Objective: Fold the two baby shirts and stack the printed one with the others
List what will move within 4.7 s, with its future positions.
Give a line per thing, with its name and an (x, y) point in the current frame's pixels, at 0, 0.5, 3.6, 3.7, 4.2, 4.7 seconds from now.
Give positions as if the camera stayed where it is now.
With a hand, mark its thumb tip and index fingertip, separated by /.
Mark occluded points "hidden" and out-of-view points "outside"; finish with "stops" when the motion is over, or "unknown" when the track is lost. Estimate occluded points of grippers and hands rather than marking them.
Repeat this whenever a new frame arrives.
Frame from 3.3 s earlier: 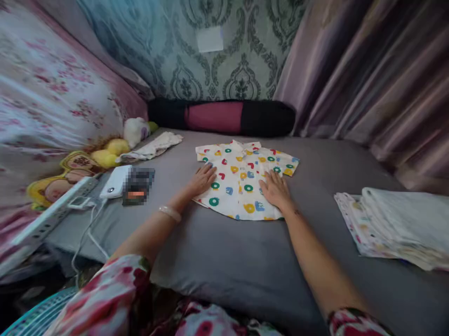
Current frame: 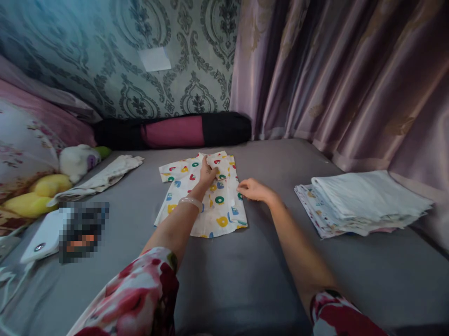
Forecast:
left hand: (217, 168)/(209, 157) (218, 172)/(219, 162) (217, 174)/(220, 168) (216, 174)/(218, 166) (214, 175)/(214, 163) (204, 194)/(204, 188)
right hand: (236, 191)/(236, 193) (231, 171)/(227, 164) unknown

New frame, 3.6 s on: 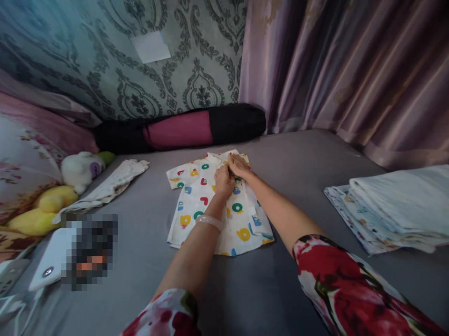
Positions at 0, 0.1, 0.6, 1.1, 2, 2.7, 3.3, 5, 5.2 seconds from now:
white baby shirt with colorful letter print: (219, 203) (218, 202) (218, 203) (219, 200) (220, 199) (220, 201) (219, 197) (225, 202) (227, 199)
left hand: (230, 176)/(233, 169) (229, 176)/(231, 166) (227, 177)/(225, 163) (218, 199)/(217, 192) (182, 209)/(181, 205) (177, 207)/(179, 212) (177, 210)/(179, 213) (204, 205)/(209, 200) (205, 205)/(210, 201)

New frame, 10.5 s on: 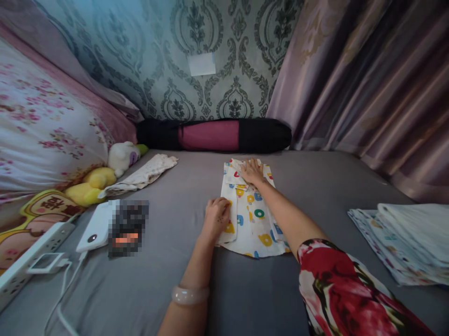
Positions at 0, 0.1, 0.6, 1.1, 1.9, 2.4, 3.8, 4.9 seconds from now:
white baby shirt with colorful letter print: (250, 207) (250, 207) (250, 208) (249, 206) (249, 206) (250, 205) (252, 209) (250, 194)
left hand: (228, 207)/(232, 206) (227, 207)/(232, 206) (228, 206)/(232, 206) (229, 210)/(235, 208) (230, 209)/(235, 207) (231, 211)/(234, 208) (220, 241)/(229, 241) (229, 207)/(226, 204)
right hand: (242, 165)/(246, 161) (246, 164)/(250, 160) (250, 165)/(254, 162) (236, 175)/(240, 168) (225, 172)/(227, 166) (245, 183)/(243, 173) (292, 248)/(276, 244) (278, 210)/(277, 206)

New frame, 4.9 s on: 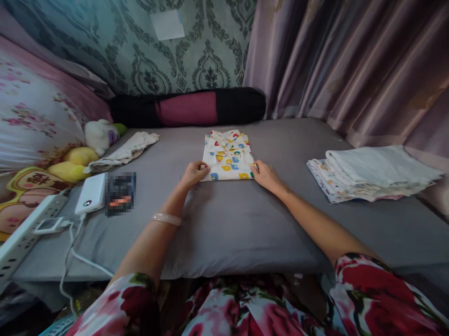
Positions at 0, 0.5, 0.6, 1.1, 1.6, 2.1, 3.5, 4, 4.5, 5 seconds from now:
left hand: (210, 168)/(209, 168) (203, 169)/(201, 166) (205, 169)/(204, 165) (225, 179)/(226, 169) (226, 177)/(225, 169) (226, 177)/(224, 167) (226, 175)/(224, 166) (223, 175)/(222, 165) (226, 178)/(224, 168) (228, 177)/(226, 179)
right hand: (252, 167)/(253, 165) (257, 168)/(256, 167) (254, 168)/(252, 165) (228, 181)/(224, 169) (228, 181)/(225, 170) (229, 181)/(226, 171) (228, 177)/(226, 167) stops

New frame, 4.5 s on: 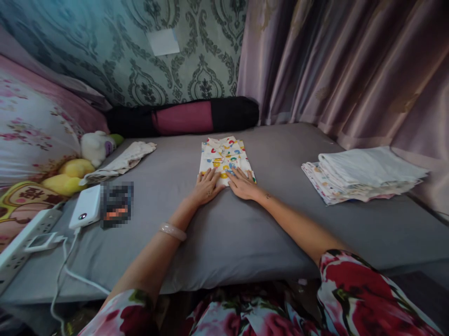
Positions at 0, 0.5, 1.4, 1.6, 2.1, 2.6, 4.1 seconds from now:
white baby shirt with colorful letter print: (224, 161) (226, 160) (227, 168) (230, 180) (229, 173) (229, 168) (227, 169)
left hand: (223, 185)/(221, 174) (225, 183)/(223, 185) (196, 194)/(211, 186) (195, 209)/(211, 202) (202, 172)/(203, 172) (204, 157)/(205, 157) (204, 158)/(200, 162)
right hand: (229, 183)/(226, 173) (228, 185)/(225, 174) (258, 185)/(243, 181) (267, 200)/(249, 197) (253, 166)/(254, 170) (249, 155)/(249, 156) (250, 155)/(251, 160)

